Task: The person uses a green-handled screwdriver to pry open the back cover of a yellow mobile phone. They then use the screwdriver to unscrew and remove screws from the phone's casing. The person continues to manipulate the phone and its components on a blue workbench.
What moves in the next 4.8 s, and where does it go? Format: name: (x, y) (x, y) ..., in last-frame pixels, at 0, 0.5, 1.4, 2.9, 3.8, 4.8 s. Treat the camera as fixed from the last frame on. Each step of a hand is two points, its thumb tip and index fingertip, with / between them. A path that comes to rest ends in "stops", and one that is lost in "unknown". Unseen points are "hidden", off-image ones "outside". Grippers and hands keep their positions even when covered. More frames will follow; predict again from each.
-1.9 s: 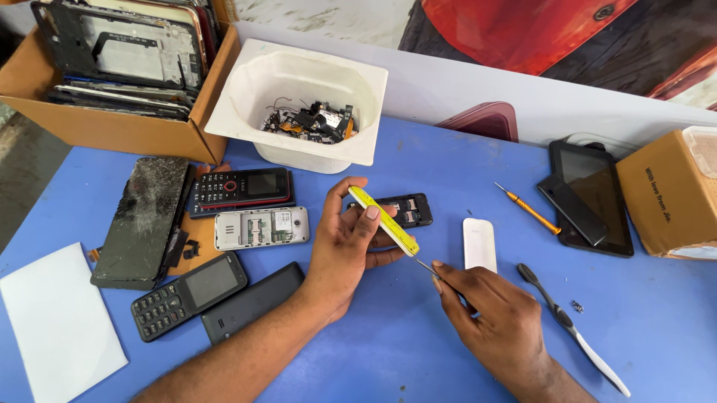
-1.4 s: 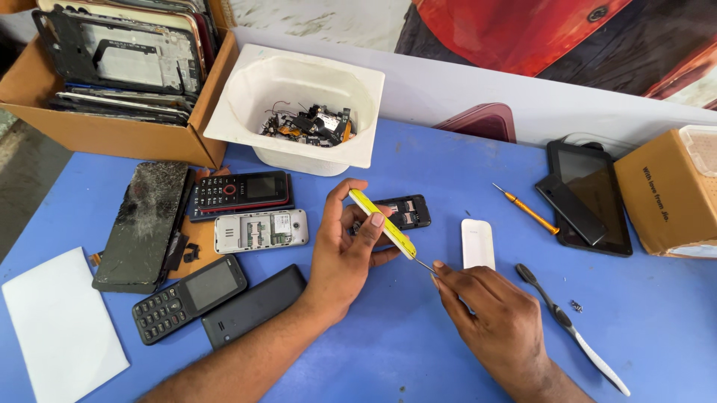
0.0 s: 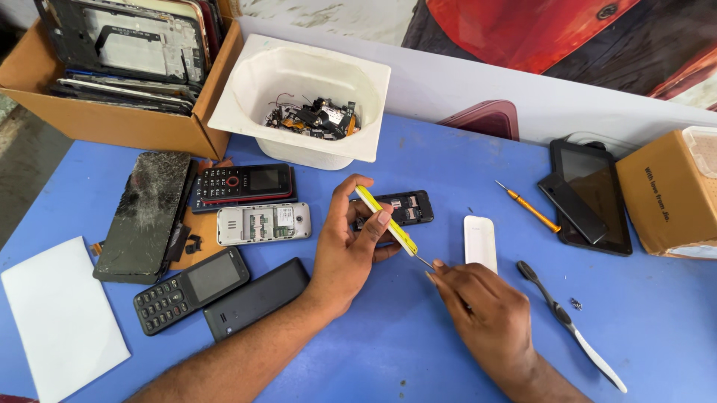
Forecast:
yellow and white mobile phone: (387, 221) (388, 222) (390, 224) (386, 218) (408, 233) (389, 220)
left hand: (386, 213)/(373, 183) (389, 216)/(375, 184) (393, 218)/(378, 185) (389, 213)/(369, 178) (413, 232)/(397, 194) (392, 218)/(372, 182)

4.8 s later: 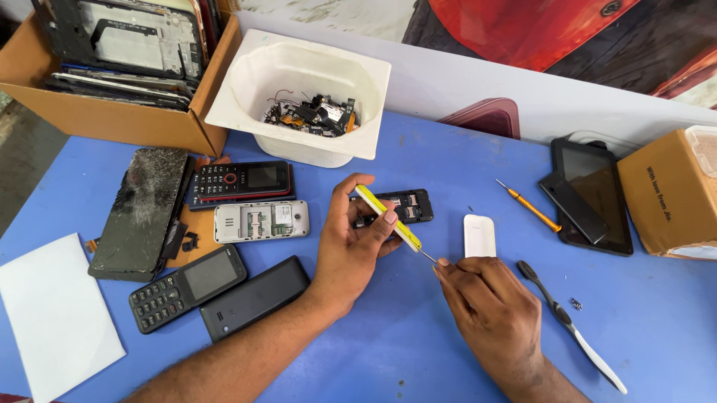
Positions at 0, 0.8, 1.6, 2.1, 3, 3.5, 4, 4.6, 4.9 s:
yellow and white mobile phone: (389, 218) (402, 231) (391, 220) (391, 221) (397, 226) (395, 224) (398, 228) (410, 236) (406, 230)
green-handled screwdriver: (447, 270) (445, 278) (457, 283) (450, 276) (458, 285) (445, 274) (444, 275) (428, 271) (440, 282)
left hand: (392, 216)/(372, 179) (408, 229)/(393, 189) (394, 217)/(375, 180) (397, 219)/(377, 182) (403, 227)/(387, 188) (405, 228)/(388, 188) (408, 229)/(392, 191) (422, 245)/(407, 203) (411, 230)/(396, 190)

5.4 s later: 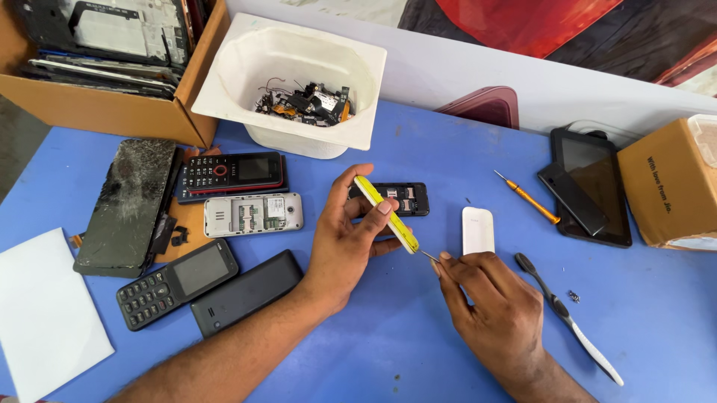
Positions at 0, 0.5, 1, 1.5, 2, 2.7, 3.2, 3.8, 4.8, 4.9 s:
yellow and white mobile phone: (387, 214) (387, 213) (388, 213) (401, 225) (384, 206) (388, 209) (390, 215) stops
green-handled screwdriver: (450, 271) (451, 274) (457, 281) (458, 286) (447, 267) (457, 262) (460, 267) (441, 267) (441, 267) (445, 273)
left hand: (389, 206)/(371, 167) (388, 207)/(370, 171) (390, 208)/(370, 171) (409, 227)/(394, 180) (384, 202)/(365, 166) (393, 211)/(368, 169) (402, 218)/(383, 176) (411, 227)/(396, 181) stops
right hand: (438, 270)/(447, 265) (437, 269)/(447, 271) (435, 270)/(438, 262) (440, 272)/(428, 266) (443, 267)/(440, 250) (442, 265)/(439, 254) (441, 270)/(439, 263) (443, 281)/(429, 268) (442, 282)/(420, 263) (451, 289)/(420, 260)

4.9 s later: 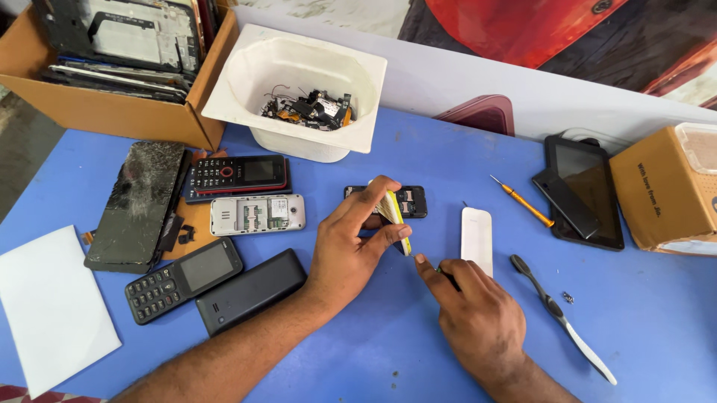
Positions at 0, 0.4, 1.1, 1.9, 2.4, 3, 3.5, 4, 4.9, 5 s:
yellow and white mobile phone: (395, 221) (395, 221) (391, 214) (383, 209) stops
left hand: (409, 229)/(397, 183) (411, 230)/(397, 182) (396, 216)/(381, 172) (386, 206)/(369, 164) (383, 198)/(365, 161) (384, 200)/(366, 157) stops
right hand: (450, 292)/(420, 262) (439, 282)/(421, 264) (449, 277)/(428, 246) (428, 276)/(429, 257) (430, 276)/(435, 257) (432, 278)/(437, 263) (428, 277)/(436, 268) (429, 276)/(440, 274) (429, 277)/(440, 276) (428, 277)/(441, 281)

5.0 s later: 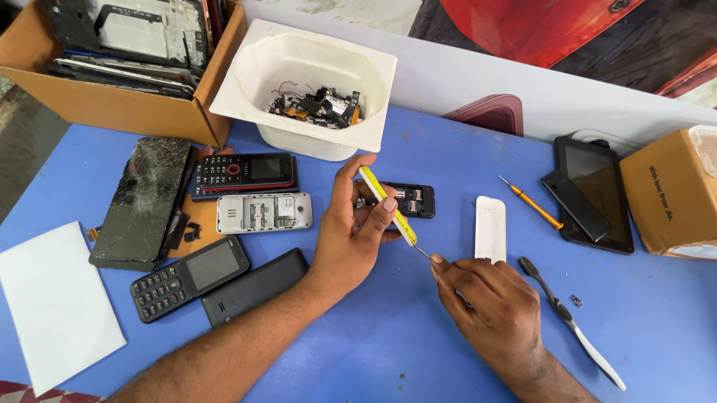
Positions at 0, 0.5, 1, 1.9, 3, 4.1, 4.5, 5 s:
green-handled screwdriver: (451, 282) (453, 283) (444, 273) (447, 284) (449, 281) (448, 271) stops
left hand: (391, 201)/(372, 157) (393, 206)/(373, 162) (393, 210)/(372, 168) (399, 214)/(378, 171) (402, 214)/(383, 172) (410, 227)/(380, 165) (412, 227)/(385, 168) (410, 230)/(386, 171)
right hand: (433, 275)/(447, 279) (436, 277)/(440, 272) (431, 279)/(435, 268) (429, 279)/(431, 269) (428, 278)/(430, 269) (430, 273)/(443, 271) stops

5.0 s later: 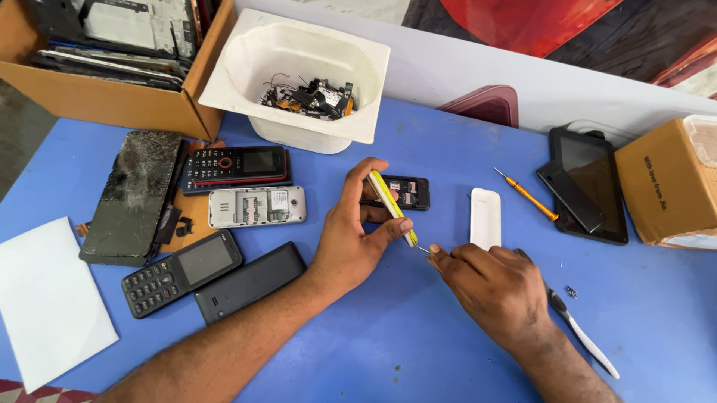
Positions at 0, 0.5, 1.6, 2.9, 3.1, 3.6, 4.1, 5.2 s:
yellow and white mobile phone: (392, 208) (390, 207) (399, 209) (398, 210) (398, 210) (385, 201) (394, 203) (446, 255)
green-handled screwdriver: (444, 260) (441, 264) (446, 273) (438, 261) (436, 263) (450, 269) (450, 271) (499, 266)
left hand: (407, 223)/(383, 165) (408, 220)/(376, 167) (420, 226)/(400, 173) (418, 225)/(399, 171) (418, 225)/(400, 172) (393, 204)/(365, 156) (402, 206)/(370, 149) (429, 289)/(465, 224)
right hand: (434, 267)/(445, 264) (430, 264)/(440, 268) (424, 268)/(429, 259) (431, 265)/(434, 264) (423, 265)/(429, 257) (432, 260)/(434, 248) (430, 260)/(434, 254) (442, 282)/(464, 215)

